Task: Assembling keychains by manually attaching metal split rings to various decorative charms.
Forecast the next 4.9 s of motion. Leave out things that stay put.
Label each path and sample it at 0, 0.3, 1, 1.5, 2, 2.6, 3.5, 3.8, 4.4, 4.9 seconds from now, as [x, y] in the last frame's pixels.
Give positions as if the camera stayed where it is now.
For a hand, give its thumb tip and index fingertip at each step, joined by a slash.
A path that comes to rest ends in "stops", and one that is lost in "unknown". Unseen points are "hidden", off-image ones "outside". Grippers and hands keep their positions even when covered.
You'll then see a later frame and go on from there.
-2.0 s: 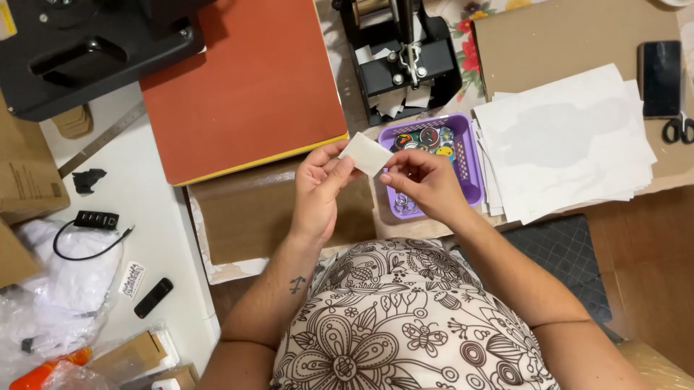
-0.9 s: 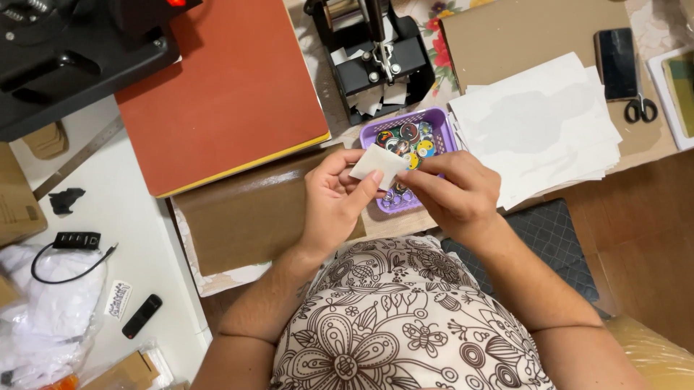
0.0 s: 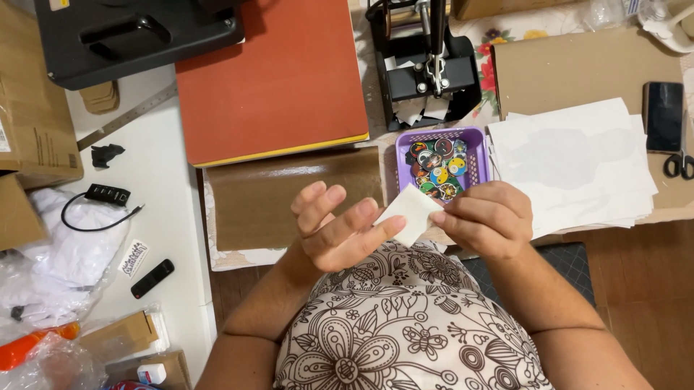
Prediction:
small white folded paper wrapper: [409, 214] [413, 183] [403, 161] [402, 163] [411, 161] [430, 156] [429, 156] [431, 155] [434, 161] [430, 163]
left hand: [389, 211]/[401, 227] [379, 182]/[407, 159] [410, 170]/[413, 155] [408, 170]/[410, 161] [419, 167]/[421, 159] [435, 159]/[435, 154] [431, 160]/[429, 150] [437, 171]/[430, 137] [443, 177]/[435, 143] [431, 183]/[435, 151]
right hand: [434, 207]/[434, 215] [440, 182]/[438, 190] [429, 162]/[429, 161] [423, 168]/[425, 162] [439, 157]/[441, 165] [442, 157]/[450, 160] [449, 156]/[443, 160] [447, 155]/[446, 164] [472, 146]/[444, 155] [458, 158]/[438, 159]

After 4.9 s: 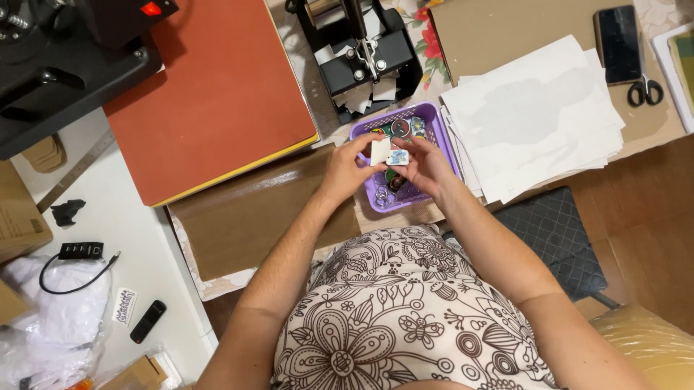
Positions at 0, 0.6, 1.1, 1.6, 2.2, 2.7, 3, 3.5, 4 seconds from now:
small white folded paper wrapper: [380, 151] [370, 145] [376, 95] [368, 101] [387, 91] [388, 96] [388, 94] stops
left hand: [386, 170]/[382, 137] [383, 164]/[367, 131] [358, 164]/[336, 138] [332, 194]/[320, 181] [324, 181]/[317, 168] [357, 159]/[353, 147] [377, 121]/[381, 112] [373, 122]/[376, 115] [363, 152]/[362, 141]
right hand: [413, 136]/[394, 141] [398, 141]/[394, 146] [383, 103]/[382, 109] [379, 105]/[380, 108] [393, 89]/[393, 89] [399, 100]/[397, 104] [374, 87]/[369, 90] [370, 80]/[372, 81] [449, 137]/[445, 129]

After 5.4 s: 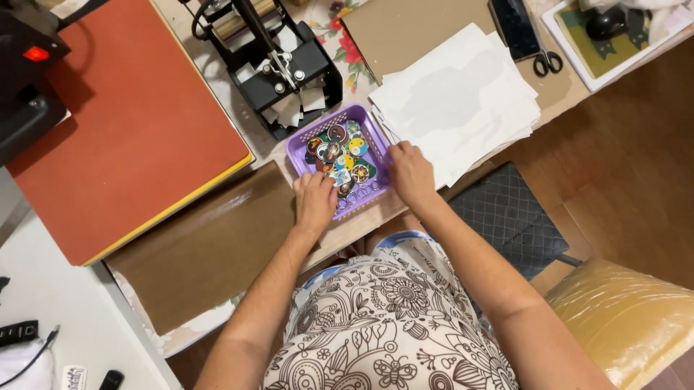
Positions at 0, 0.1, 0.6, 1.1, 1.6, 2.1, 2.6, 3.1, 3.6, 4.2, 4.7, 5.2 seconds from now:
metal split ring: hidden hidden hidden hidden hidden hidden hidden [377, 141] [391, 128] [434, 95] [419, 104] [422, 115]
left hand: [337, 191]/[334, 185] [327, 191]/[330, 179] [337, 191]/[326, 169] [345, 193]/[334, 175] [336, 192]/[333, 173] [336, 169]/[342, 171] [347, 175]/[344, 171] [347, 174]/[345, 171] [379, 159]/[378, 152] [448, 100]/[446, 98] [373, 144]/[371, 149] [373, 170]/[373, 158]
right hand: [391, 166]/[391, 154] [390, 165]/[394, 148] [396, 153]/[389, 133] [400, 148]/[393, 129] [394, 148]/[410, 137] [370, 181]/[368, 179] [365, 174]/[364, 171] [378, 143]/[371, 138] [397, 127]/[388, 119] [429, 91]/[422, 91] [415, 108]/[408, 107] [419, 119]/[412, 118]

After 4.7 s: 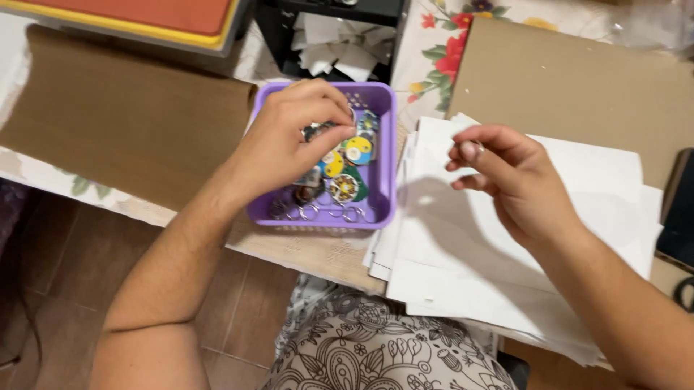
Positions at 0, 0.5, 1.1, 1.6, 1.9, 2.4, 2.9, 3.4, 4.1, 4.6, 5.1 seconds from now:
rectangular blue and dark green Pokemon charm: [368, 124] [368, 124] [368, 124] [368, 124] [365, 120] [370, 130] [378, 146] [400, 158] [418, 155] stops
metal split ring: [476, 151] [467, 171] [481, 167] [471, 166] [468, 162] [460, 167] [448, 160] [451, 158] [454, 157] [446, 162] [441, 168]
round yellow and blue charm: [359, 149] [359, 149] [358, 148] [352, 187] [352, 187] [352, 187] [352, 187] hidden hidden hidden hidden
left hand: [355, 129]/[347, 134] [348, 188]/[364, 178] [333, 146]/[364, 131] [326, 147]/[357, 148] [336, 109]/[352, 111] [359, 125]/[354, 137] [379, 153]/[377, 141] [411, 146]/[419, 119] [427, 161]/[434, 146] [434, 170]/[435, 155] [427, 170]/[431, 164]
right hand: [466, 151]/[459, 142] [457, 172]/[450, 162] [469, 167]/[463, 157] [461, 165]/[453, 157] [456, 162]/[448, 152] [451, 167]/[443, 156] [441, 161]/[433, 142] [447, 158]/[443, 143] [456, 152]/[449, 139] [451, 159]/[448, 150] [450, 160]/[444, 151]

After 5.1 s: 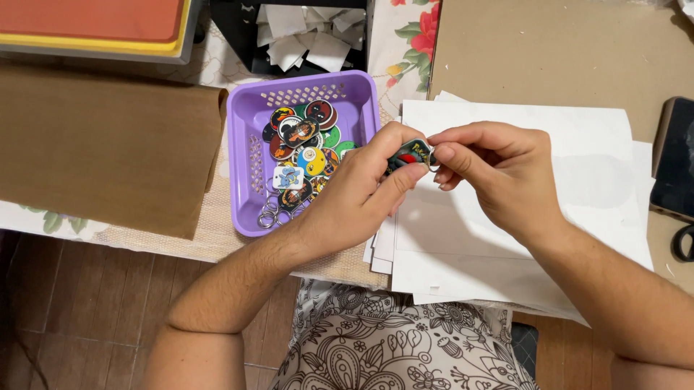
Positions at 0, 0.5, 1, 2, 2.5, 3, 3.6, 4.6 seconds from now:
rectangular blue and dark green Pokemon charm: [409, 157] [401, 168] [410, 187] [408, 188] [404, 193] [421, 195] [417, 172] [412, 180]
metal split ring: [433, 160] [426, 168] [435, 188] [433, 187] [428, 195] [426, 185] [427, 163] [427, 173]
left hand: [420, 167]/[422, 159] [418, 178]/[417, 163] [426, 209]/[429, 184] [423, 204]/[425, 184] [417, 206]/[408, 198] [413, 202]/[406, 195] [405, 177]/[408, 174] [414, 192]/[410, 195]
right hand: [441, 151]/[434, 142] [432, 160]/[426, 153] [442, 182]/[437, 172] [440, 181]/[434, 170] [438, 179]/[431, 179] [435, 177]/[423, 174] [425, 158]/[425, 160] [417, 171]/[416, 177]

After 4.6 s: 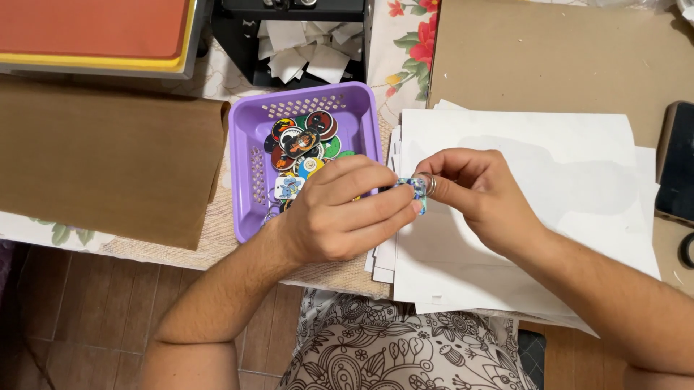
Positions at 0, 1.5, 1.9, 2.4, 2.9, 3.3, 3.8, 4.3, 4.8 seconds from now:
rectangular blue and dark green Pokemon charm: [412, 192] [459, 46] [455, 36] stops
metal split ring: [427, 184] [478, 27] [472, 23] [463, 16] stops
metal split ring: [343, 214] [343, 214] [343, 214] [355, 202] [368, 189] [378, 178] [394, 173] [390, 175] [389, 183]
black oblong charm with orange figure: [293, 205] [293, 205] [293, 205] [294, 203] [295, 201] [301, 178] [356, 162] [358, 173] [360, 178]
left hand: [413, 204]/[410, 207] [358, 181]/[360, 178] [319, 166]/[319, 165] [299, 201]/[301, 201] [297, 222]/[304, 196] [319, 197]/[311, 185] [374, 169]/[375, 156] [379, 186]/[375, 157] [382, 186]/[390, 167]
right hand: [418, 181]/[416, 187] [476, 26]/[466, 33] [462, 14]/[466, 12] [333, 219]/[336, 225] [329, 223]/[329, 216] [391, 176]/[387, 166] [404, 168]/[401, 158] [401, 172]/[397, 161] [402, 179]/[399, 171]

